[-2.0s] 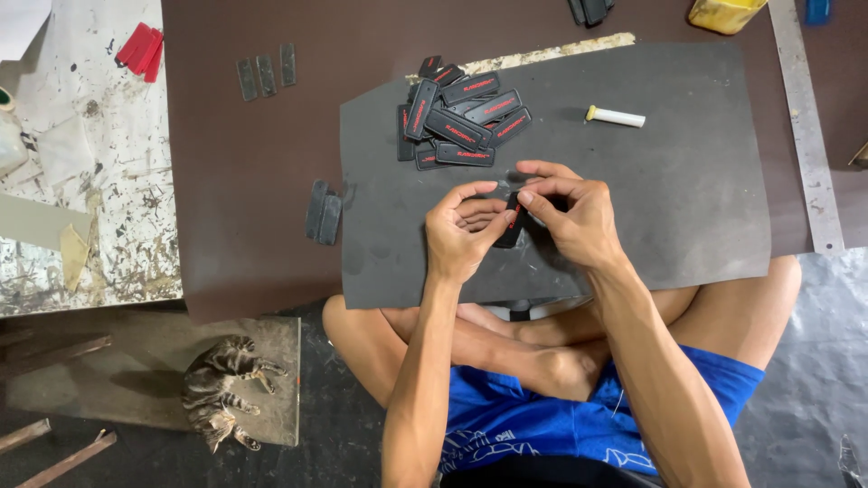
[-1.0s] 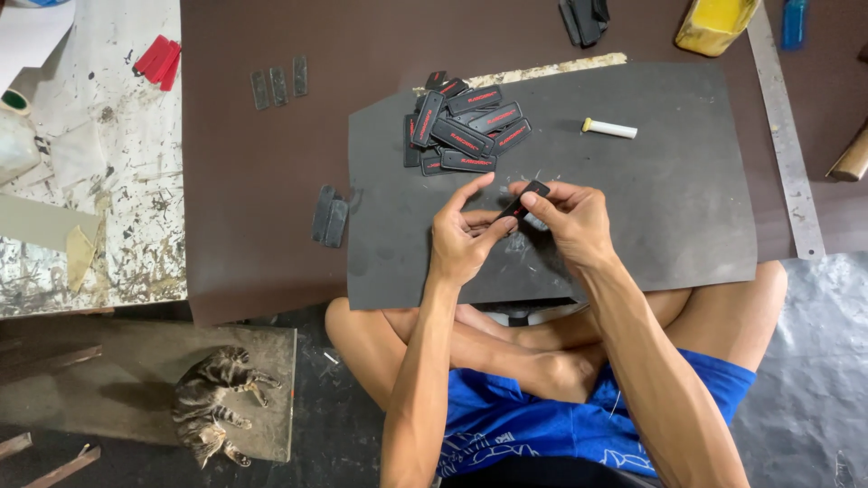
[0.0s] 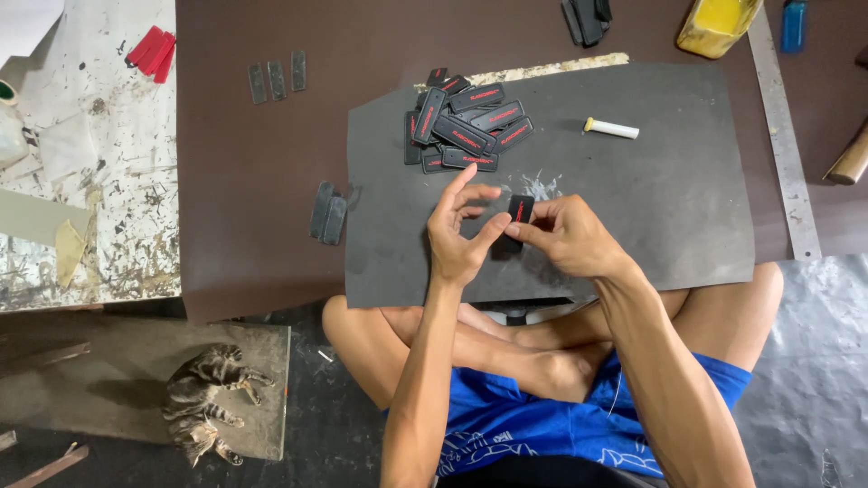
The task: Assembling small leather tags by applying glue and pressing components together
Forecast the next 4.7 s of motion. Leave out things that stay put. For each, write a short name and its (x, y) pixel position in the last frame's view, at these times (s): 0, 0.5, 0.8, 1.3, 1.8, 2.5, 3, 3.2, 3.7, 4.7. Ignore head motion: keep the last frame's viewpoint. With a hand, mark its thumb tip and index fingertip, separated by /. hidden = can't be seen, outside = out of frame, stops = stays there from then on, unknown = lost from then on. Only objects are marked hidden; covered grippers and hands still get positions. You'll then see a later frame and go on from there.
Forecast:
black tag with red lettering: (517, 221) (506, 227) (500, 223) (495, 233) (510, 241) (506, 247) (517, 246) (520, 248) (515, 248) (510, 259)
left hand: (509, 217)/(474, 165) (505, 222)/(480, 176) (498, 218)/(469, 179) (496, 216)/(480, 187) (500, 242)/(480, 234) (503, 286)/(484, 242) (531, 281)/(518, 238) (527, 286)/(506, 236) (536, 285)/(530, 236) (515, 311)/(488, 260)
right hand: (512, 233)/(518, 244) (507, 245)/(514, 258) (497, 246)/(504, 254) (507, 259)/(516, 269) (527, 242)/(550, 247) (530, 286)/(516, 234) (527, 280)/(520, 234) (550, 279)/(547, 226) (543, 276)/(537, 228) (547, 297)/(529, 250)

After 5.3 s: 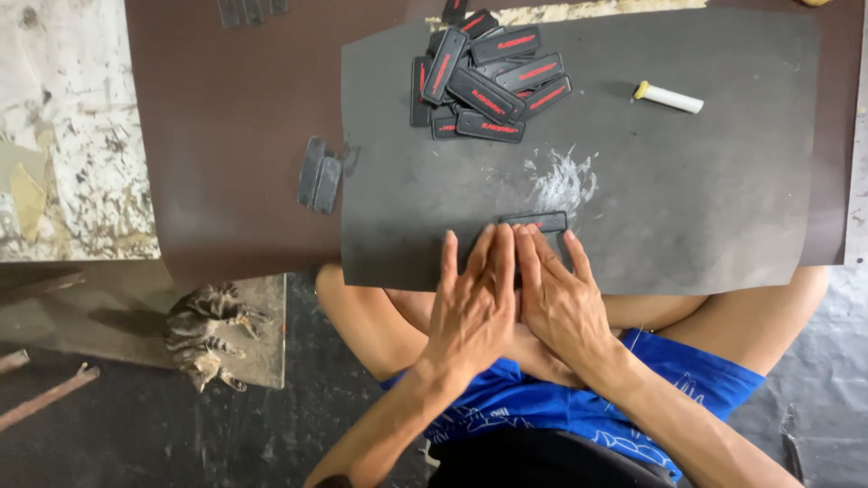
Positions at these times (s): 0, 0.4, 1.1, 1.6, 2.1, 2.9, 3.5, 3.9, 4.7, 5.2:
black tag with red lettering: (529, 224) (531, 220) (530, 219) (526, 223) (523, 229) (529, 221) (531, 207) (537, 209) (548, 221) (546, 217)
left hand: (520, 283)/(507, 227) (514, 272)/(505, 217) (551, 267)/(525, 215) (550, 267)/(536, 208) (528, 280)/(504, 228) (517, 276)/(494, 214) (510, 222)/(498, 183) (524, 219)/(521, 208) (542, 217)/(544, 225) (525, 207)/(527, 216)
right hand: (531, 280)/(519, 227) (539, 268)/(524, 215) (577, 262)/(571, 207) (564, 253)/(565, 204) (566, 263)/(550, 205) (589, 270)/(568, 204) (581, 223)/(592, 169) (564, 210)/(565, 203) (564, 218)/(563, 216) (576, 210)/(574, 208)

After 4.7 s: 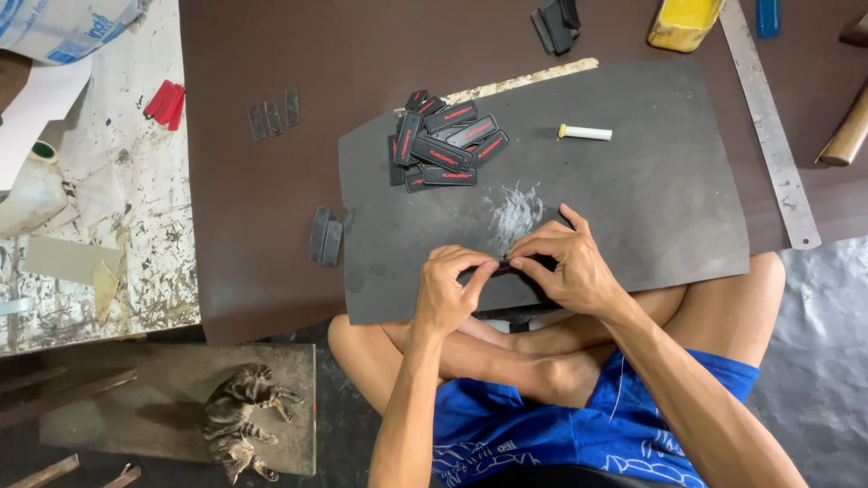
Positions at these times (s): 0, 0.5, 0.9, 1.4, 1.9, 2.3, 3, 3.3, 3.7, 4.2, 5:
left hand: (493, 261)/(496, 268) (479, 255)/(483, 263) (481, 259)/(480, 263) (475, 257)/(474, 267) (479, 260)/(479, 269) (488, 261)/(488, 262) (491, 265)/(489, 266) (494, 261)/(495, 260) (493, 259)/(496, 261) (495, 262)/(491, 260) (483, 257)/(482, 255)
right hand: (514, 262)/(514, 260) (521, 254)/(521, 253) (528, 248)/(524, 248) (525, 251)/(528, 257) (524, 256)/(528, 258) (522, 261)/(527, 260) (517, 268)/(520, 264) (513, 273)/(514, 266) (513, 266)/(510, 258) (521, 259)/(521, 259) (527, 253)/(525, 251)

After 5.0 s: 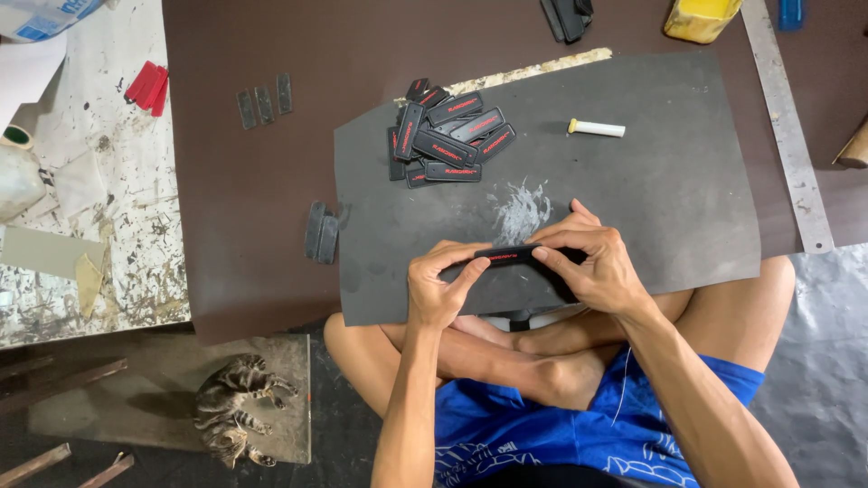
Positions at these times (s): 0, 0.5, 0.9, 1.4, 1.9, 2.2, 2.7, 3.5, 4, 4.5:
black tag with red lettering: (506, 255) (500, 251) (506, 250) (506, 252) (477, 198) (448, 127) stops
left hand: (490, 256)/(489, 253) (474, 253)/(470, 241) (484, 270)/(474, 242) (483, 263)/(476, 241) (485, 211)/(469, 190) (460, 140)/(433, 122) (513, 236)/(482, 249) (519, 231)/(480, 249) stops
right hand: (535, 252)/(532, 249) (527, 263)/(527, 236) (536, 261)/(535, 236) (531, 261)/(531, 226) (544, 235)/(554, 231) (544, 238)/(550, 237) (538, 249)/(544, 248) (586, 1)/outside outside outside

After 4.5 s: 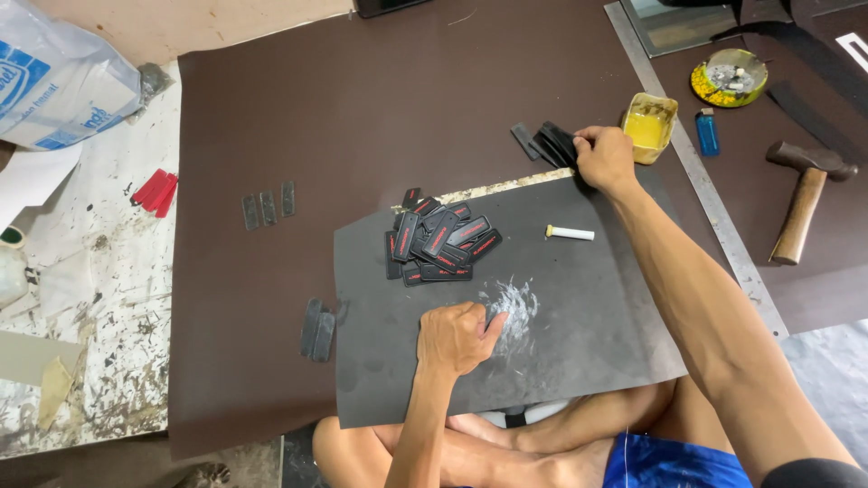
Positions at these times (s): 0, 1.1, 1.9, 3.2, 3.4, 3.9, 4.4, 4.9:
plain black leather strip: (560, 141) (551, 259) (583, 242) (543, 283) (543, 285) (541, 292) (537, 288) (633, 262)
black tag with raised rim: (551, 149) (557, 276) (596, 276) stops
left hand: (505, 316)/(472, 336) (551, 324)/(541, 287) (589, 288)/(581, 256) (524, 292)/(514, 262) (528, 296)/(517, 268) (532, 306)/(518, 281) (525, 299)/(518, 275) (566, 247)/(560, 232)
right hand: (579, 142)/(575, 137) (575, 268)/(573, 260) (602, 256)/(604, 250) (550, 300)/(558, 277) (554, 298)/(554, 281) (547, 303)/(548, 290) (559, 289)/(555, 286) (639, 265)/(637, 259)

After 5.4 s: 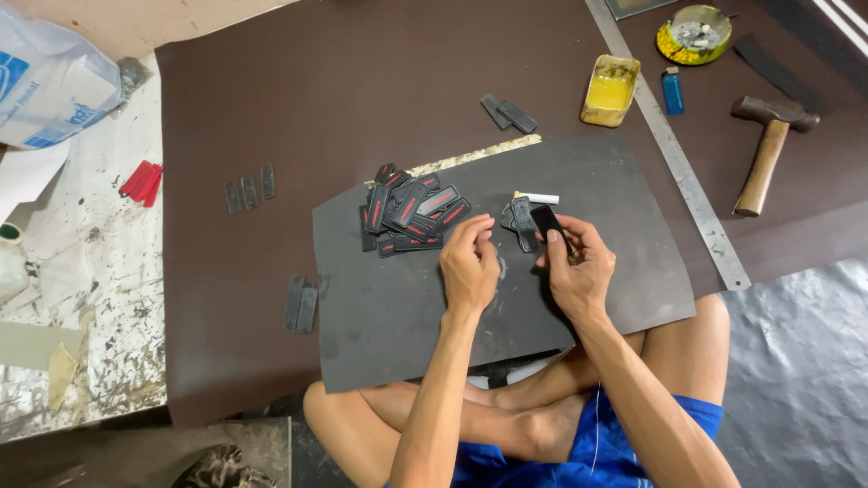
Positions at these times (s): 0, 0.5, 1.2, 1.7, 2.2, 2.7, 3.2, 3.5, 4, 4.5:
plain black leather strip: (548, 226) (470, 280) (474, 290) (464, 286) (461, 269) (481, 257) (464, 272) (456, 280) (450, 286) (443, 303)
left hand: (482, 238)/(495, 224) (447, 291)/(435, 262) (454, 301)/(446, 266) (452, 296)/(441, 262) (441, 289)/(439, 271) (450, 312)/(447, 287) (434, 317)/(423, 292) (411, 319)/(405, 294) (392, 264)/(386, 257) (288, 212)/(280, 217)
right hand: (553, 232)/(554, 221) (476, 282)/(470, 272) (472, 291)/(466, 281) (464, 294)/(455, 287) (480, 300)/(472, 312) (500, 263)/(498, 258) (483, 277)/(479, 266) (472, 285)/(471, 277) (466, 294)/(460, 285) (456, 310)/(450, 299)

